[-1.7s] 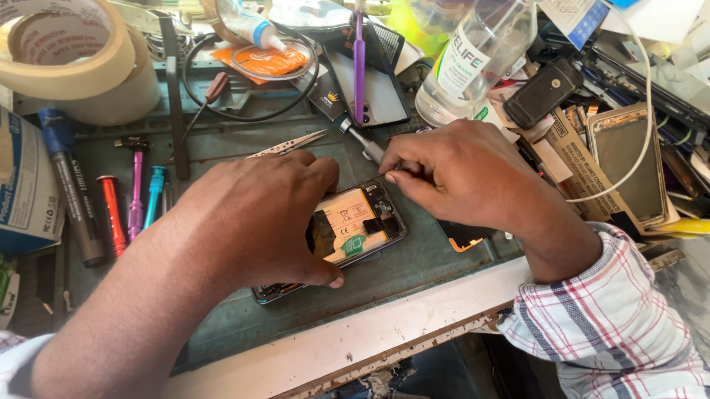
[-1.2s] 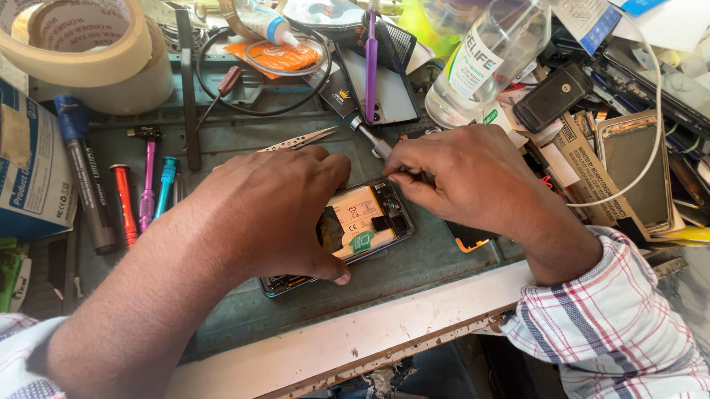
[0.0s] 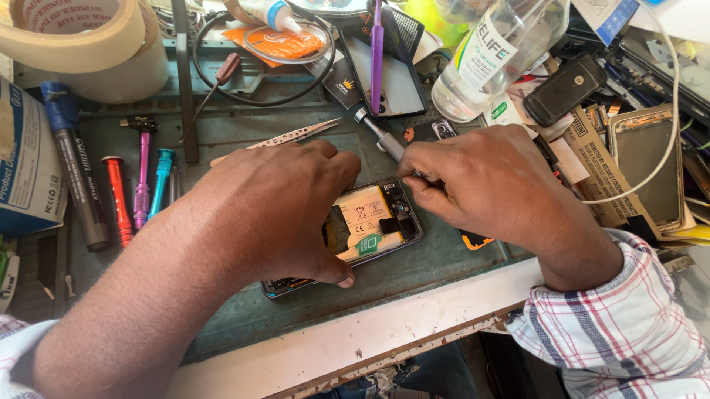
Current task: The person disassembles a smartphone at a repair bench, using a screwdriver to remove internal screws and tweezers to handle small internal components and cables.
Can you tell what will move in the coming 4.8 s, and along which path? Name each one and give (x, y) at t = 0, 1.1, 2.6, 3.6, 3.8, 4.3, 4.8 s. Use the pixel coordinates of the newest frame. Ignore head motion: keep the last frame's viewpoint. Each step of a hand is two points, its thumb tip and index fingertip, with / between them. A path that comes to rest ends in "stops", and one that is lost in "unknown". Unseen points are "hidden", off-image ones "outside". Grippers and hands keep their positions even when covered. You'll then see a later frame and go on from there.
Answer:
opened smartphone with exposed battery: (346, 235) (344, 236) (347, 239) (349, 239) (334, 232) (323, 220) (323, 220)
small thin metal blade: (399, 178) (401, 180) (412, 200) (420, 207) (408, 202) (398, 211) (396, 218)
left hand: (341, 287)/(335, 191) (341, 287)/(335, 192) (340, 289)/(339, 190) (340, 287)/(340, 188) (326, 281)/(325, 187) (309, 273)/(318, 175) (309, 273)/(321, 174)
right hand: (411, 185)/(413, 174) (417, 185)/(416, 173) (430, 203)/(421, 192) (428, 211)/(427, 200) (421, 201)/(414, 193) (408, 207)/(401, 200) (406, 210)/(399, 207)

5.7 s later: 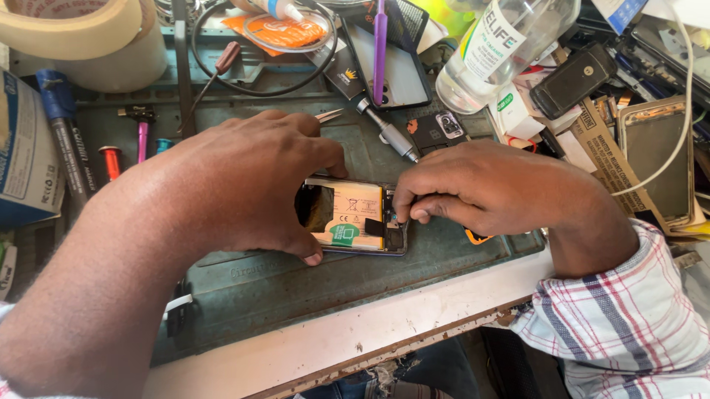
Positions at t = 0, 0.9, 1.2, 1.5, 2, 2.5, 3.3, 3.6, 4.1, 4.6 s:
opened smartphone with exposed battery: (328, 214) (350, 218) (350, 219) (351, 219) (350, 219) (349, 220) (348, 221) (346, 221) (346, 221) (325, 221)
small thin metal blade: (406, 223) (412, 240) (411, 245) hidden hidden hidden (415, 257) hidden hidden hidden
left hand: (313, 268)/(333, 172) (357, 270)/(362, 191) (356, 269)/(362, 193) (358, 268)/(360, 194) (358, 268)/(359, 192) (357, 269)/(360, 192) (357, 273)/(362, 188) (359, 272)/(361, 190) (356, 269)/(360, 191) (305, 276)/(332, 192)
right hand: (418, 217)/(407, 214) (424, 230)/(415, 227) (428, 239)/(417, 238) (430, 247)/(419, 243) (428, 270)/(424, 257) (430, 271)/(422, 256) (441, 269)/(439, 255) (426, 272)/(425, 259) (419, 272)/(412, 258) (403, 276)/(390, 258)

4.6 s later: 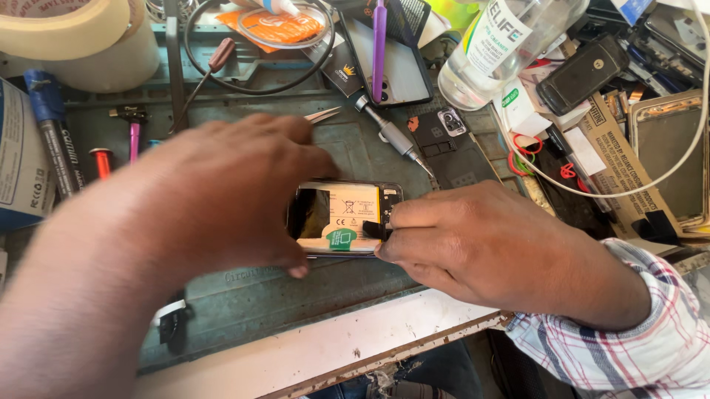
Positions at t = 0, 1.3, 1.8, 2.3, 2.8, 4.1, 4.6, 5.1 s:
opened smartphone with exposed battery: (324, 218) (318, 219) (317, 220) (310, 225) (308, 224) (334, 224) stops
left hand: (303, 274)/(331, 188) (287, 259)/(292, 201) (249, 256)/(270, 195) (235, 256)/(258, 199) (235, 254)/(265, 188) (263, 236)/(273, 190) (264, 238)/(269, 192) (262, 232)/(267, 192)
right hand: (404, 275)/(390, 256) (363, 275)/(347, 259) (350, 276)/(336, 263) (323, 277)/(310, 267) (314, 283)/(301, 272) (338, 274)/(322, 262) (332, 280)/(317, 268) (318, 290)/(297, 278)

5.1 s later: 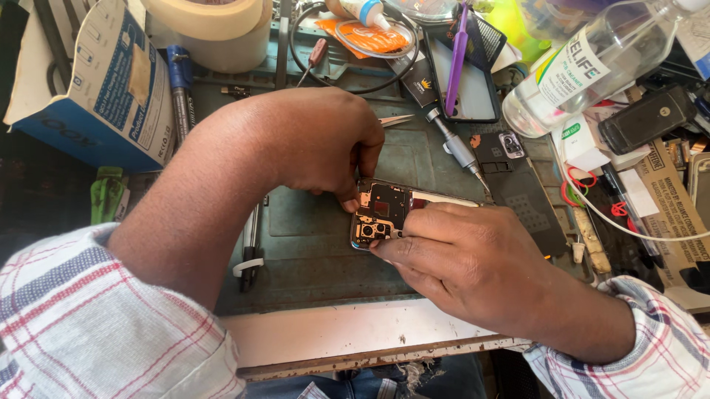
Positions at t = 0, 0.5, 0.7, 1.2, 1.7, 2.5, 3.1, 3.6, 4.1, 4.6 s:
opened smartphone with exposed battery: (410, 213) (409, 212) (407, 209) (400, 208) (378, 210) (368, 212) stops
left hand: (347, 210)/(357, 177) (346, 210)/(353, 179) (347, 214)/(352, 178) (343, 213)/(354, 179) (350, 218)/(353, 180) (349, 222)/(353, 180) stops
right hand: (394, 267)/(380, 252) (389, 272)/(365, 249) (385, 268)/(365, 248) (383, 267)/(364, 249) (378, 258)/(372, 246) (377, 254)/(367, 245) (378, 253)/(366, 244) (377, 252)/(369, 245) stops

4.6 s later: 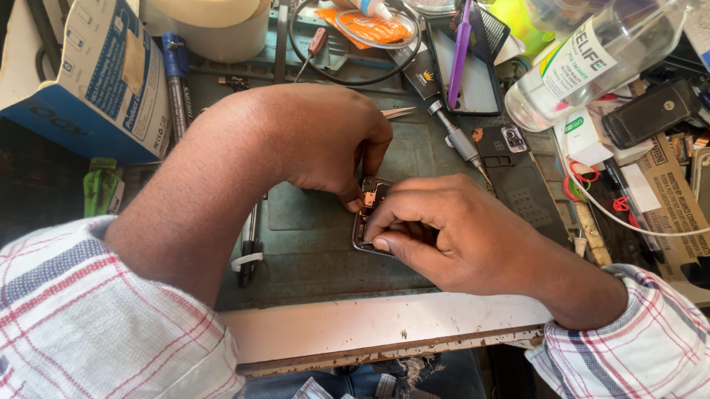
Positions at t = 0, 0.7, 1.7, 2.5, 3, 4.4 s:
opened smartphone with exposed battery: (371, 204) (370, 202) (386, 239) (409, 241) (418, 245) (448, 230)
small thin metal blade: (367, 245) (364, 242) (367, 220) (370, 189) (373, 193) (423, 132)
left hand: (353, 215)/(356, 175) (353, 214)/(356, 174) (355, 179)/(355, 177) (349, 175)/(356, 176) (357, 177)/(356, 177) (364, 119)/(354, 109)
right hand: (383, 246)/(376, 239) (381, 246)/(374, 238) (380, 222)/(378, 212) (382, 194)/(387, 184) (385, 198)/(387, 190) (437, 143)/(434, 91)

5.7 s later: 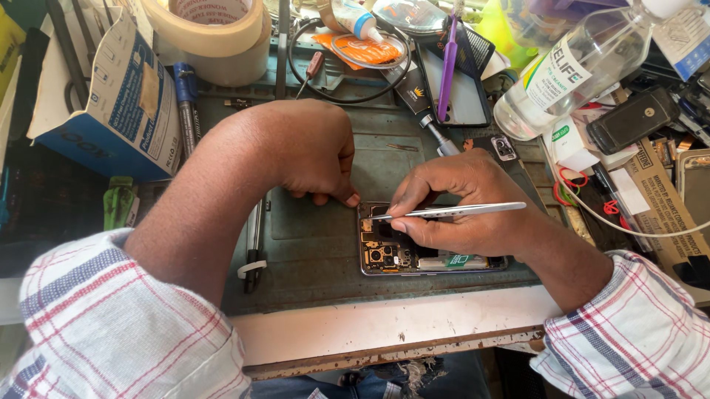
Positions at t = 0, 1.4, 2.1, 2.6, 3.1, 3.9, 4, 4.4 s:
silver perforated tweezers: (453, 211) (452, 189) (455, 193) (448, 195) (455, 204) (448, 207) (451, 202) (450, 200)
left hand: (349, 207)/(322, 200) (353, 274)/(325, 194) stops
right hand: (402, 228)/(407, 219) (403, 202)/(406, 198) (401, 205)/(407, 201) (397, 211)/(406, 208) (395, 211)/(406, 206) (392, 223)/(404, 216) (393, 219)/(403, 214) (392, 214)/(403, 211)

